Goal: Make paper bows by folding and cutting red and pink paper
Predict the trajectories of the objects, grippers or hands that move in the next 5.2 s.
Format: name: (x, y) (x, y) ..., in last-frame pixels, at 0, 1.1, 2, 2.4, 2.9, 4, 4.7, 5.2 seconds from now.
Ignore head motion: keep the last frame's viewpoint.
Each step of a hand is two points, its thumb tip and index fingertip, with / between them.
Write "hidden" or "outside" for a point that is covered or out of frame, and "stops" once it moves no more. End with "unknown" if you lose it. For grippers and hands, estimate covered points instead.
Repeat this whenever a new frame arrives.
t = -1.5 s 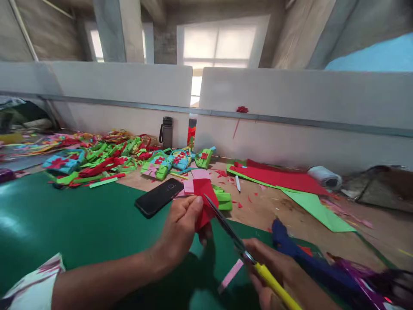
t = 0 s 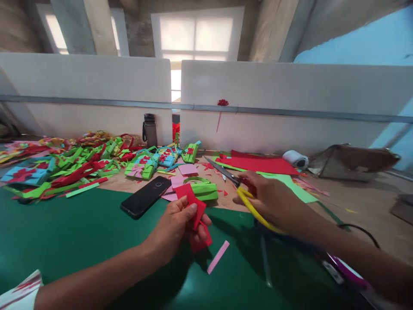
scissors with yellow and orange handles: (237, 183) (219, 186) stops
small red paper piece: (200, 237) (210, 220) (223, 234) (220, 235) (221, 238) (212, 250) (211, 244) (209, 243)
long folded red paper strip: (189, 201) (174, 197) stops
left hand: (202, 203)/(203, 213) (206, 209)/(218, 217) (213, 218)/(222, 206) (221, 236)/(212, 206) (211, 236)/(226, 229) (198, 252)/(206, 264) (202, 242)/(201, 256) (208, 260)/(207, 254)
right hand: (236, 197)/(238, 179) (227, 222)/(228, 228) (226, 232)/(228, 231) (232, 226)/(225, 218) (228, 244)/(224, 243) (223, 251)/(230, 266) (218, 246)/(224, 260) (215, 241)/(223, 252)

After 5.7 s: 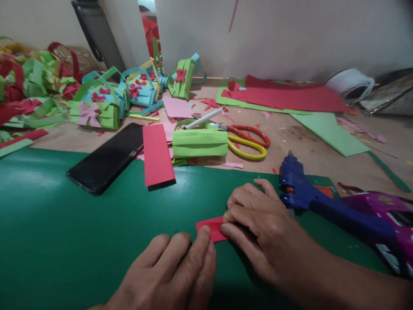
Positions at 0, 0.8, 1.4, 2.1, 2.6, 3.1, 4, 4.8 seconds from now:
left hand: (198, 274)/(213, 250) (200, 275)/(213, 251) (205, 283)/(214, 248) (202, 273)/(213, 244) unknown
right hand: (226, 218)/(233, 237) (224, 214)/(230, 232) (224, 215)/(228, 232) (223, 214)/(228, 231) (229, 219)/(235, 235) (230, 217)/(234, 233) (246, 237)/(219, 222) (233, 256)/(213, 231)

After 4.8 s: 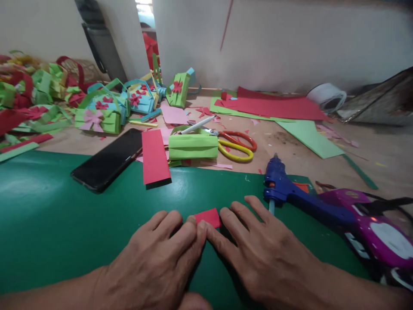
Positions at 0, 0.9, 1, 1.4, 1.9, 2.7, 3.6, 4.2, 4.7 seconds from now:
small red paper piece: (207, 219) (206, 224) (204, 225) (203, 221) (216, 193) (229, 243) (236, 236) (233, 235) (233, 231)
left hand: (217, 301)/(204, 233) (207, 294)/(198, 248) (203, 292)/(196, 250) (195, 245)/(194, 244) (225, 206)/(218, 197) (253, 236)/(234, 232) (257, 242)/(265, 266) (246, 239)/(262, 258) (263, 261)/(265, 268)
right hand: (221, 244)/(204, 224) (236, 233)/(224, 227) (232, 232)/(225, 231) (225, 228)/(221, 227) (234, 202)/(229, 228) (264, 245)/(244, 274) (247, 231)/(260, 257) (246, 231)/(258, 252) (243, 226)/(255, 253)

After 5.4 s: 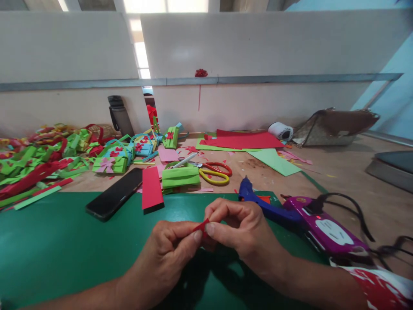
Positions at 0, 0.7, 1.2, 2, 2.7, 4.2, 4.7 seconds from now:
small red paper piece: (202, 227) (202, 224) (200, 223) (201, 219) (194, 211) (204, 226) (204, 219)
left hand: (206, 232)/(214, 253) (208, 228)/(216, 251) (203, 221)/(208, 244) (199, 220)/(202, 231) (198, 213)/(193, 222) (206, 219)/(201, 228) (208, 221)/(201, 229)
right hand: (208, 227)/(216, 241) (209, 227)/(217, 238) (203, 218)/(203, 222) (202, 218)/(207, 225) (210, 202)/(206, 202) (207, 224)/(211, 236) (206, 221)/(213, 233)

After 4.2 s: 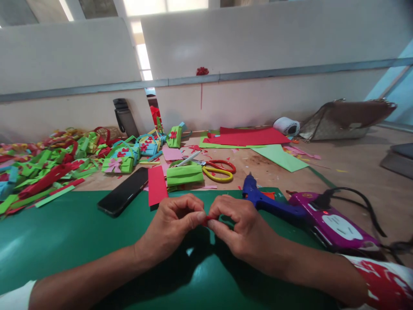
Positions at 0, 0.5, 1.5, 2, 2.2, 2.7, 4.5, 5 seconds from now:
scissors with yellow and orange handles: (206, 165) (206, 165) (206, 165) (206, 165) (206, 165) (205, 165) (229, 195) (225, 198)
small red paper piece: (207, 220) (207, 214) (202, 217) (203, 213) (196, 202) (183, 183) (193, 159) (193, 158)
left hand: (209, 214)/(204, 222) (210, 216)/(204, 224) (209, 228)/(207, 234) (204, 213)/(196, 220) (196, 202)/(190, 209) (183, 184)/(178, 190) (193, 160)/(185, 164) (193, 160)/(187, 162)
right hand: (210, 219)/(214, 230) (209, 216)/(216, 227) (205, 214)/(211, 231) (208, 207)/(213, 223) (215, 185)/(219, 200) (209, 170)/(208, 163) (225, 208)/(212, 200) (226, 217)/(207, 199)

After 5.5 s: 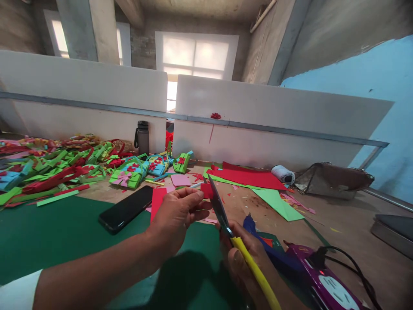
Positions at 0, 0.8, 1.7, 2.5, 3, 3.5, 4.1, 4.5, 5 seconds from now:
small red paper piece: (206, 190) (206, 190) (207, 190) (206, 190) (206, 192) (204, 192) (203, 194) (201, 194) (198, 196)
left hand: (208, 192)/(202, 194) (206, 191)/(202, 193) (208, 192)/(203, 194) (208, 192)/(202, 196) (208, 192)/(201, 197) (207, 193)/(198, 198) (205, 193)/(197, 198) (202, 194)/(195, 198) (199, 198)/(191, 197)

